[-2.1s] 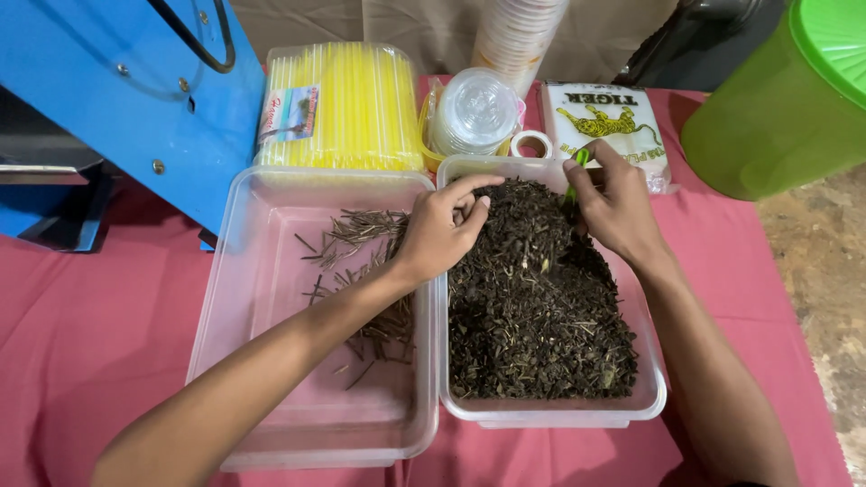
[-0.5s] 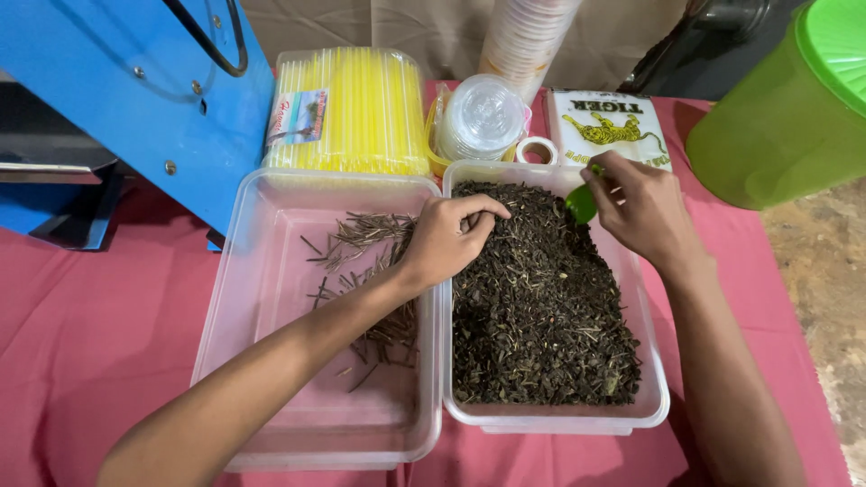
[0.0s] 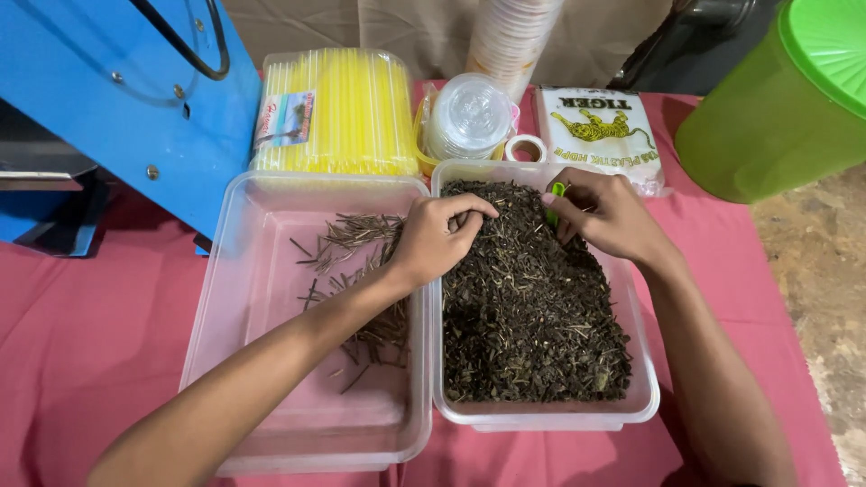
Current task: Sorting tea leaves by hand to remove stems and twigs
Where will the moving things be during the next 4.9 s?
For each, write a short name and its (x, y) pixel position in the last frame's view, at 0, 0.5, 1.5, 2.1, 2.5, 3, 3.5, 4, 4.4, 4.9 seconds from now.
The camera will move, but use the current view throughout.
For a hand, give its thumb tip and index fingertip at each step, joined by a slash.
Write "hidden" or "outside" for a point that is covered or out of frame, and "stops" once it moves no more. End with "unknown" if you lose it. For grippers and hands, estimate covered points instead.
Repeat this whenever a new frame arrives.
green plastic scoop: (553, 206) (566, 202) (517, 187) (515, 210) (535, 224) (505, 255) (552, 264) (492, 327) (483, 301) (505, 245)
left hand: (477, 215)/(497, 218) (475, 204)/(498, 196) (468, 201)/(487, 178) (468, 193)/(485, 180) (460, 195)/(475, 188) (469, 205)/(488, 198) (468, 209)/(490, 202) (467, 206)/(489, 210) (465, 205)/(487, 210) (459, 199)/(479, 170)
right hand: (550, 203)/(549, 212) (565, 179)/(563, 187) (560, 216)/(517, 173) (541, 225)/(501, 208) (552, 234)/(535, 212) (513, 267)/(495, 240) (577, 281)/(556, 261) (506, 331)/(505, 330) (509, 308)/(508, 312) (528, 260)/(519, 250)

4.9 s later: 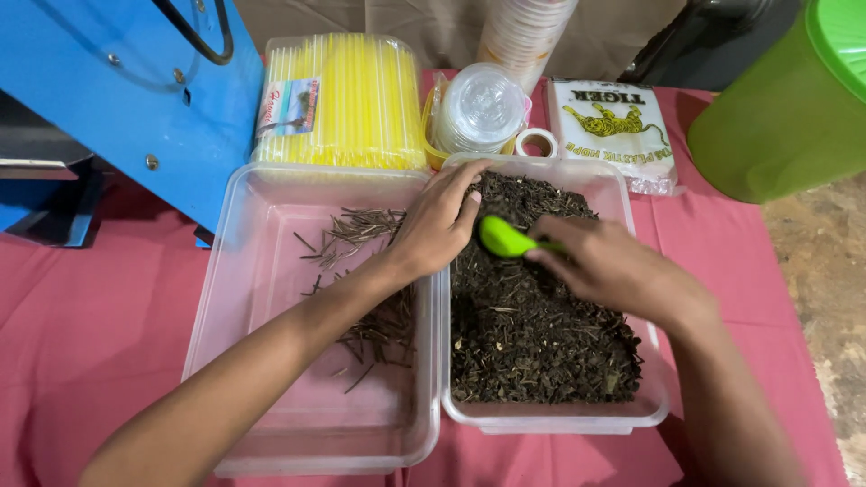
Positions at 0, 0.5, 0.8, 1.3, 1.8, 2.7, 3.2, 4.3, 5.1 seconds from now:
green plastic scoop: (517, 242) (591, 189) (626, 187) (590, 229) (571, 201) (560, 225) stops
left hand: (471, 193)/(491, 163) (486, 213)/(496, 206) (484, 211)/(495, 210) (485, 213)/(498, 210) (465, 199)/(498, 186) (462, 203)/(487, 190) (487, 212)/(484, 210) (455, 185)/(464, 180) (468, 193)/(476, 193)
right hand: (540, 258)/(531, 247) (611, 204)/(608, 182) (637, 177)/(658, 169) (584, 221)/(590, 226) (545, 207)/(564, 162) (526, 214)/(522, 213) (506, 216)/(502, 205) (486, 201)/(480, 189) (513, 227)/(492, 205)

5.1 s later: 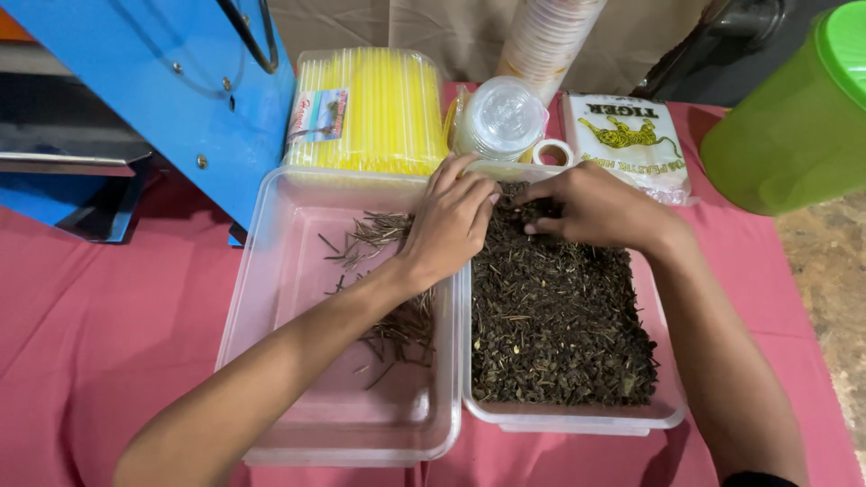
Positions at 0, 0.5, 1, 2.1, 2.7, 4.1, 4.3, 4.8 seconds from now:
left hand: (490, 198)/(497, 198) (503, 207)/(507, 203) (495, 199)/(495, 196) (505, 207)/(514, 201) (509, 202)/(523, 191) (508, 206)/(518, 193) (508, 208)/(517, 195) (510, 211)/(519, 201)
right hand: (534, 230)/(514, 209) (549, 262)/(541, 219) (542, 209)/(529, 206) (545, 217)/(533, 212) (563, 241)/(556, 230) (553, 268)/(554, 240) (556, 252)/(561, 248) (547, 247)/(539, 237)

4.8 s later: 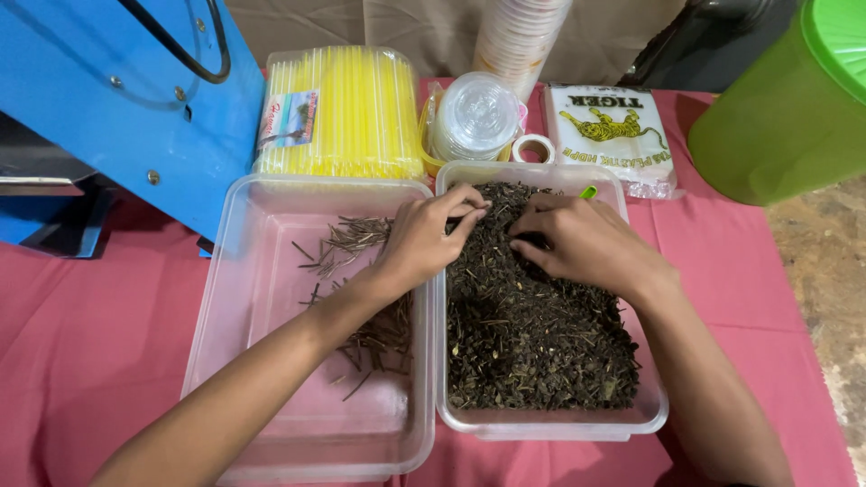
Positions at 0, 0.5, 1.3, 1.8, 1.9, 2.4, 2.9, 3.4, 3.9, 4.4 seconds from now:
left hand: (480, 216)/(489, 204) (484, 219)/(496, 212) (483, 218)/(491, 213) (492, 231)/(499, 227) (491, 230)/(497, 226) (480, 222)/(489, 215) (474, 210)/(485, 205) (476, 212)/(483, 209) (488, 225)/(489, 221) (491, 234)/(496, 233)
right hand: (521, 251)/(513, 241) (526, 242)/(523, 227) (535, 235)/(527, 224) (515, 235)/(513, 227) (515, 233)/(514, 227) (527, 258)/(521, 245) (522, 215)/(502, 203) (523, 231)/(517, 222) (518, 237)/(518, 233) (520, 255)/(526, 246)

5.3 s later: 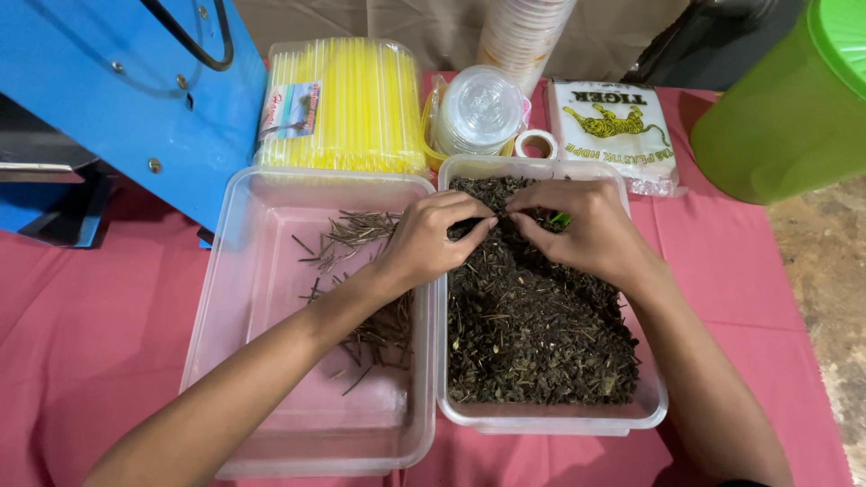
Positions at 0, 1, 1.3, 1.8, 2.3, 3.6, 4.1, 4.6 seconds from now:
green plastic scoop: (563, 216) (563, 216) (563, 216) (563, 216) (578, 203) (589, 188) (567, 210) (576, 228)
right hand: (515, 218)/(502, 209) (512, 224)/(499, 217) (511, 229)/(500, 221) (509, 241)/(510, 229) (557, 198)/(574, 167) (585, 178)/(599, 183) (568, 223)/(566, 218) (561, 214)/(573, 233)

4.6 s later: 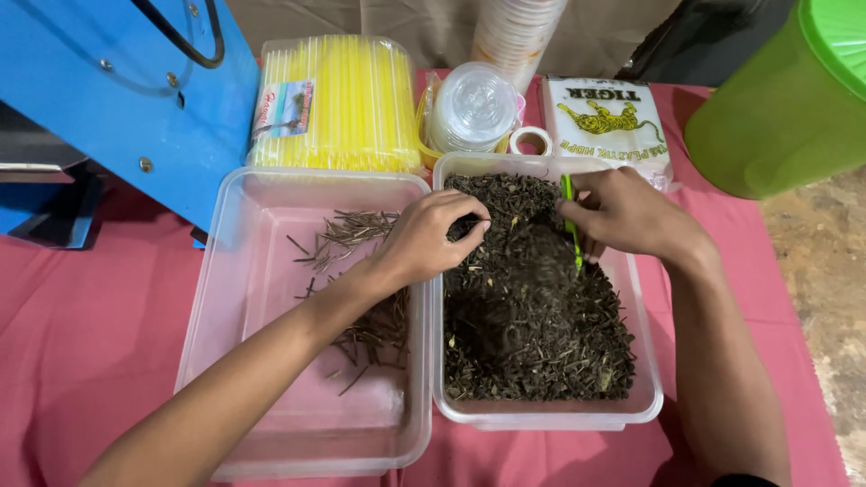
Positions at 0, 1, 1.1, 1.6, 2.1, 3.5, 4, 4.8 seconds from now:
green plastic scoop: (571, 225) (584, 193) (584, 197) (568, 235) (565, 212) (529, 186) (531, 178) (531, 178)
left hand: (484, 224)/(487, 222) (482, 216)/(483, 209) (482, 216)/(483, 208) (480, 217)/(482, 210) (478, 216)/(483, 211) (470, 201)/(474, 196) stops
right hand: (556, 210)/(568, 230) (590, 173)/(590, 172) (584, 181)/(594, 182) (559, 240)/(584, 246) (558, 205)/(551, 210) (537, 170)/(546, 137) (526, 239)/(519, 230) (494, 262)/(496, 232)

